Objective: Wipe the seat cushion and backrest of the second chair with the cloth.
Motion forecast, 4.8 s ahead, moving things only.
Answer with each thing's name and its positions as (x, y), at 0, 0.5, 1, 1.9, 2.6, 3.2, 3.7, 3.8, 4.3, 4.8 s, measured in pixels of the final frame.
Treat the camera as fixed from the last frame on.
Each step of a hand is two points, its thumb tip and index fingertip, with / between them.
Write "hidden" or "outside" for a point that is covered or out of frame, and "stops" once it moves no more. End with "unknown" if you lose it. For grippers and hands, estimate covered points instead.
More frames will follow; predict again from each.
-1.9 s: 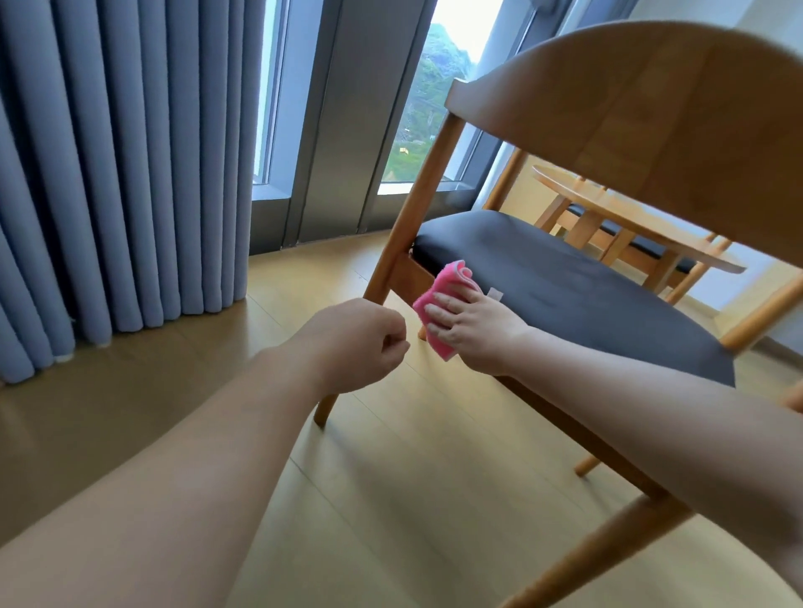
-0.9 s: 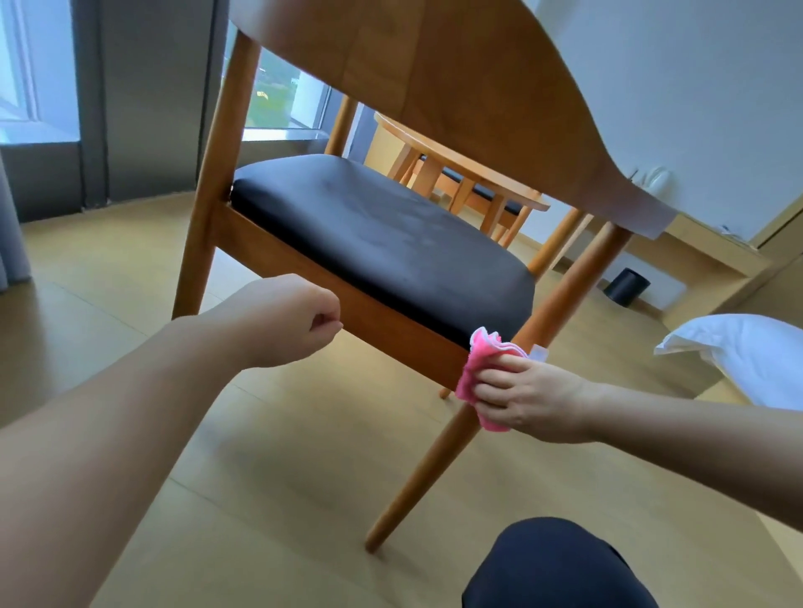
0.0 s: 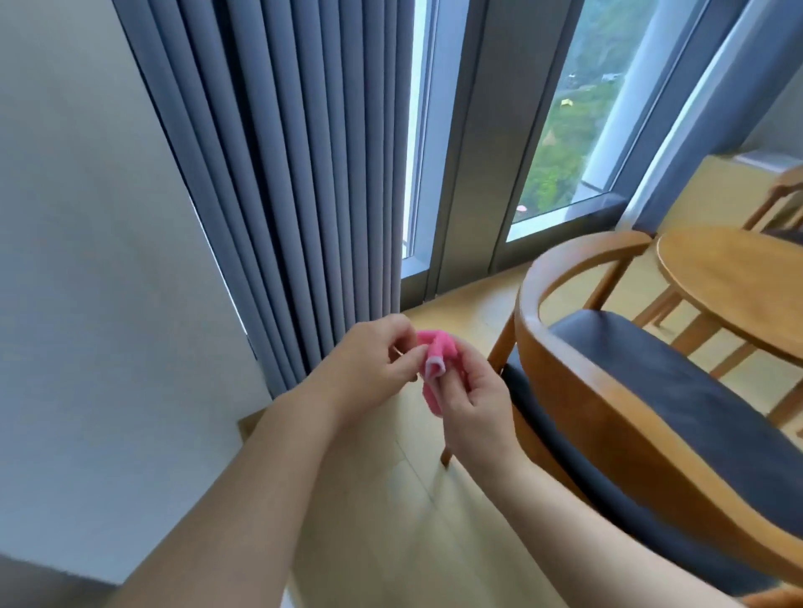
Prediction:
pink cleaning cloth: (435, 364) outside outside outside outside outside (640, 11) (588, 31) (444, 163) (417, 296)
left hand: (436, 348)/(418, 358) outside outside outside outside outside outside (627, 24)/outside (478, 172)/(464, 166) (445, 299)/(427, 313)
right hand: (433, 353)/(417, 337) outside outside outside outside outside (598, 45)/(613, 13) (547, 57)/(560, 27) (422, 152)/(405, 158) (399, 290)/(387, 296)

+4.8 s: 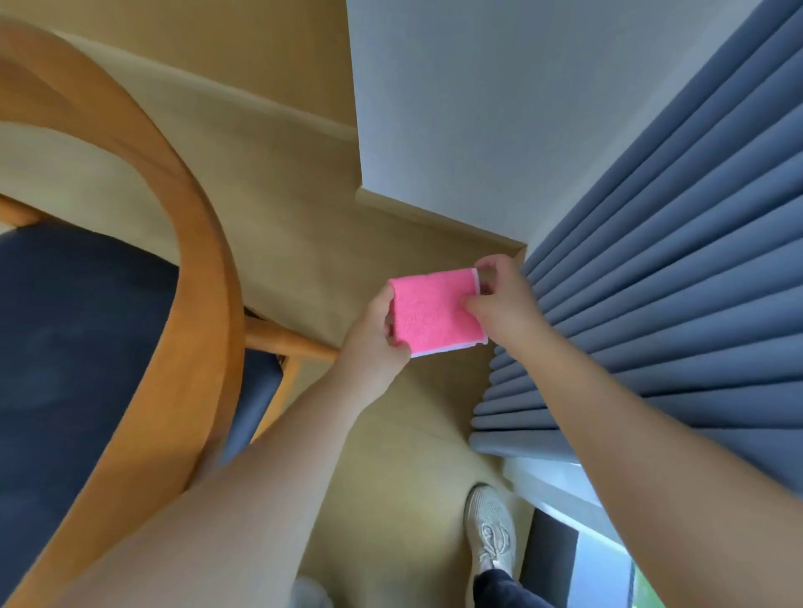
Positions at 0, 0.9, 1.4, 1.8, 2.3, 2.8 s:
pink cleaning cloth: (437, 312) (366, 319) (299, 371) (292, 358) (272, 352) (231, 333)
left hand: (399, 348)/(398, 284) (341, 389)/(344, 378) (305, 439)/(311, 428) (273, 478)/(251, 518) (251, 491)/(226, 524) (249, 486)/(230, 531)
right hand: (467, 297)/(470, 266) (382, 300)/(374, 302) (314, 359)/(299, 370) (285, 364)/(287, 323) (262, 351)/(269, 308) (223, 332)/(224, 293)

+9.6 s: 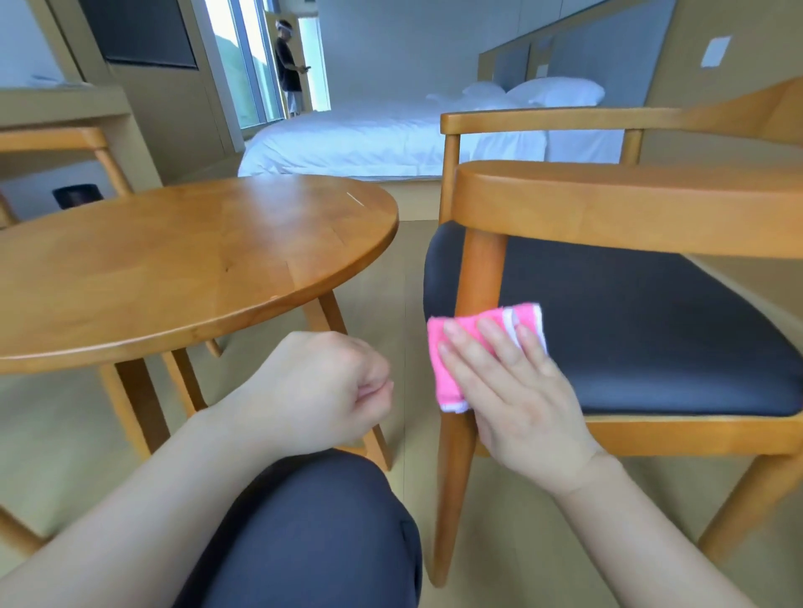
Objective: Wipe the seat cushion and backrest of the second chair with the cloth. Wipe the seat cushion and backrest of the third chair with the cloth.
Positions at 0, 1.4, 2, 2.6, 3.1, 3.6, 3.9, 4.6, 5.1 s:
pink cleaning cloth: (483, 351) (551, 456) (793, 457) outside hidden hidden hidden hidden outside
left hand: (399, 376)/(358, 391) (521, 396)/(479, 397) (737, 435)/(685, 418) outside unknown
right hand: (490, 369)/(450, 322) (558, 484)/(521, 461) (798, 497)/(767, 451) outside unknown

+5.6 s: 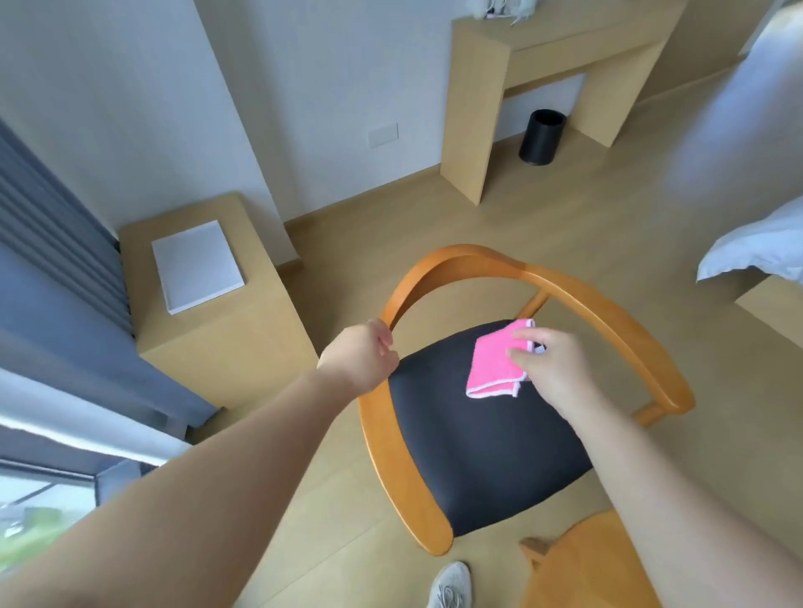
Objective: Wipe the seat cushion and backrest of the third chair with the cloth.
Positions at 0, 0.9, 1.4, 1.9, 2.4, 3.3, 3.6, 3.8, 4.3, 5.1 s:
pink cleaning cloth: (501, 360) (413, 354) (403, 368) (409, 368) (465, 341) (411, 389) (413, 408) (434, 399) (491, 373) (472, 401)
left hand: (388, 350)/(392, 340) (382, 342)/(381, 319) (381, 344)/(380, 320) (382, 343)/(382, 319) (381, 342)/(381, 317) (385, 343)/(383, 322) (386, 356)/(393, 351) (392, 356)/(392, 365) (393, 355)/(387, 366) (395, 367)/(389, 380)
right hand: (510, 349)/(508, 330) (420, 365)/(423, 365) (413, 389)/(402, 361) (408, 381)/(405, 361) (457, 336)/(459, 332) (391, 404)/(389, 383) (401, 421)/(397, 399) (423, 408)/(422, 392) (482, 373)/(485, 359) (460, 400)/(464, 389)

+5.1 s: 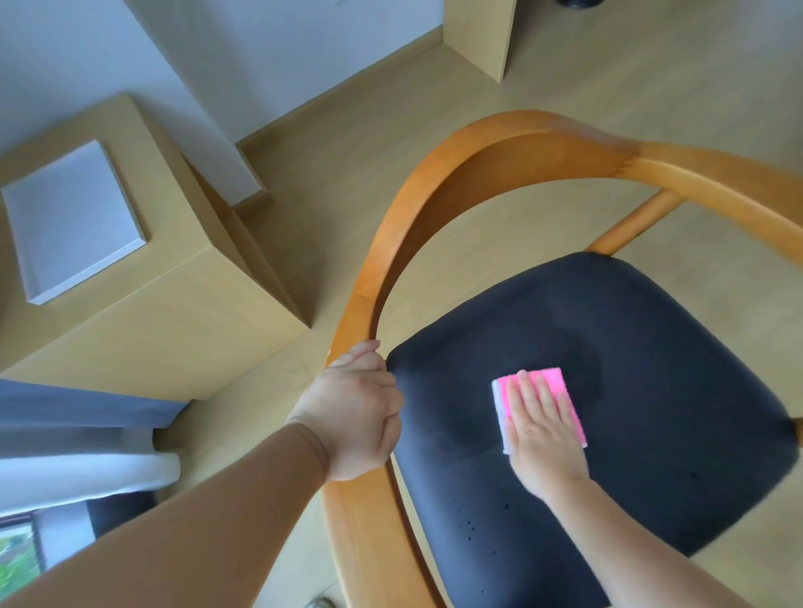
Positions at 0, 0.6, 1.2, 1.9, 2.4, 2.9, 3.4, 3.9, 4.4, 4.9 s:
pink cleaning cloth: (537, 409) (445, 490) (530, 453) (575, 460) (497, 557) (544, 538) (638, 524) (565, 579) (668, 505) (757, 417)
left hand: (393, 399)/(384, 419) (395, 399)/(390, 418) (392, 396)/(385, 420) (396, 398)/(385, 417) (442, 515)/(418, 523) (444, 525)/(418, 535) (444, 511)/(420, 530) (457, 512)/(434, 521) (553, 449)/(547, 462) (566, 396)/(562, 409)
right hand: (518, 413)/(519, 384) (435, 538)/(411, 501) (524, 485)/(505, 438) (549, 460)/(558, 428) (475, 589)/(462, 546) (533, 567)/(523, 512) (610, 524)/(642, 493) (525, 599)/(563, 550) (647, 498)/(668, 473) (737, 409)/(767, 387)

